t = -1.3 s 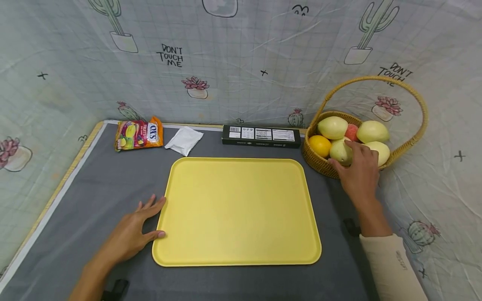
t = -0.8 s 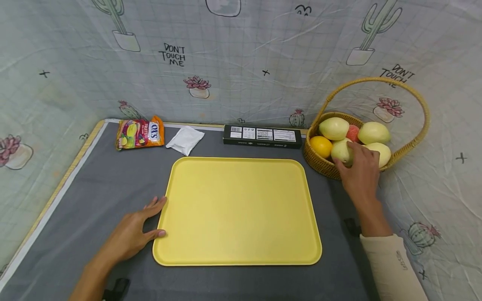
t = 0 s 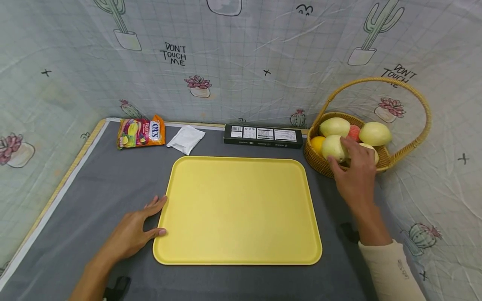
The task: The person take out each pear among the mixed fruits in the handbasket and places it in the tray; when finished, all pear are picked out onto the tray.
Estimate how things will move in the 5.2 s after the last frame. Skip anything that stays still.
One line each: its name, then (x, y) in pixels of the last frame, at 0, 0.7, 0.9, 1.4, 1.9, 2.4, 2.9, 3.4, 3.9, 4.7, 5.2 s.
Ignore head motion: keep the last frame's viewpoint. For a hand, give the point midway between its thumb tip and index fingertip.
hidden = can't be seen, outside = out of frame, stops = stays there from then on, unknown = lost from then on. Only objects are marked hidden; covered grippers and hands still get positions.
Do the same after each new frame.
pale green pear: (334, 149) (298, 164) (294, 168) (294, 171) (293, 165) stops
pale green pear: (365, 156) (365, 156) (365, 156) (365, 156) (365, 156) (365, 156) (365, 156) (358, 156) (357, 154) (325, 148) (291, 155)
right hand: (335, 148) (299, 164) (295, 167) (296, 170) (295, 169) (314, 162) (352, 152) (359, 152) (359, 151) (325, 148) (287, 156)

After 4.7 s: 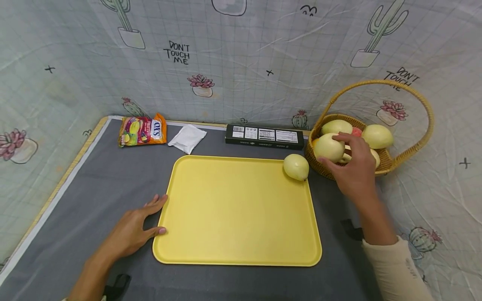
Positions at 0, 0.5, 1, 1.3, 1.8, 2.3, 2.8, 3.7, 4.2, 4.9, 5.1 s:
pale green pear: (329, 148) (294, 155) (268, 163) stops
pale green pear: (337, 130) (337, 130) (337, 130) (337, 130) (337, 130) (337, 130) (337, 130) (335, 131) (334, 129) (310, 132) (299, 135)
right hand: (327, 149) (289, 156) (261, 164) (257, 165) (260, 165) (274, 155) (314, 131) (332, 125) (333, 124) (306, 130) (294, 135)

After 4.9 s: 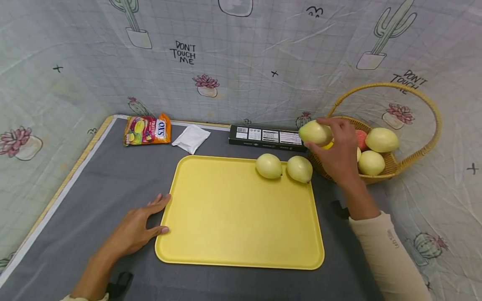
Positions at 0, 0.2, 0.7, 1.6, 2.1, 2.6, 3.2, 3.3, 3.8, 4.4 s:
pale green pear: (315, 134) (304, 136) (272, 148) (233, 165) (233, 166) (235, 165) stops
right hand: (311, 132) (299, 136) (266, 147) (227, 164) (226, 164) (230, 162) (272, 141) (282, 139) (326, 132) (366, 128)

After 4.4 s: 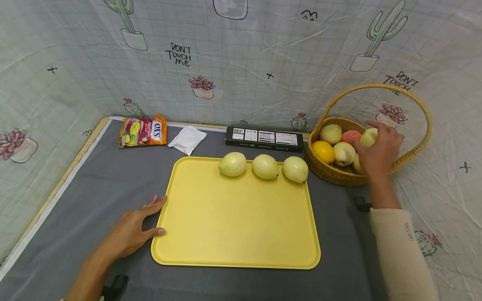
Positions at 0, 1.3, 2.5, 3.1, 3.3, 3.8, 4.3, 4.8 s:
pale green pear: (373, 139) (370, 136) (285, 136) (236, 150) (223, 156) (195, 165) (186, 168) (187, 166)
right hand: (360, 129) (368, 130) (276, 136) (226, 151) (214, 156) (185, 166) (176, 168) (178, 164)

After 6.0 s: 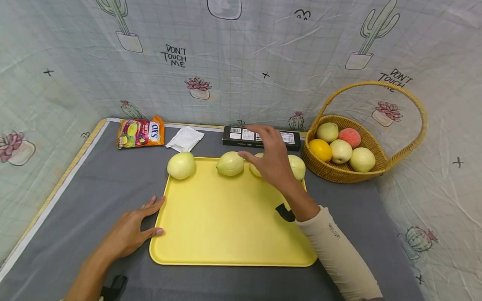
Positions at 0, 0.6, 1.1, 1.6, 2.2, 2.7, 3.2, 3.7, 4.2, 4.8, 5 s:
pale green pear: (340, 151) (340, 151) (340, 151) (340, 151) (343, 151) (346, 150) (342, 153) (321, 173) (302, 195) (296, 202) (292, 204)
right hand: (241, 140) (320, 138) (343, 145) (337, 149) (339, 149) (344, 149) (338, 154) (319, 173) (300, 195) (293, 203) (295, 201)

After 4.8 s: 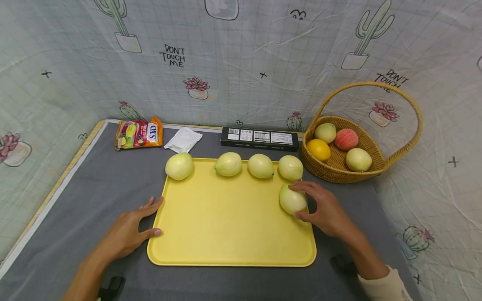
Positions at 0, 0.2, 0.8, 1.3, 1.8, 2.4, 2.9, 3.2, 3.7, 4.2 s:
pale green pear: (293, 199) (289, 201) (277, 212) stops
pale green pear: (359, 160) (359, 160) (359, 160) (358, 159) (356, 159) (346, 156) (345, 149) (339, 144) (313, 148) (274, 170)
right hand: (291, 203) (293, 201) (328, 166) (351, 150) (351, 151) (345, 152) (345, 144) (339, 141) (313, 147) (272, 170)

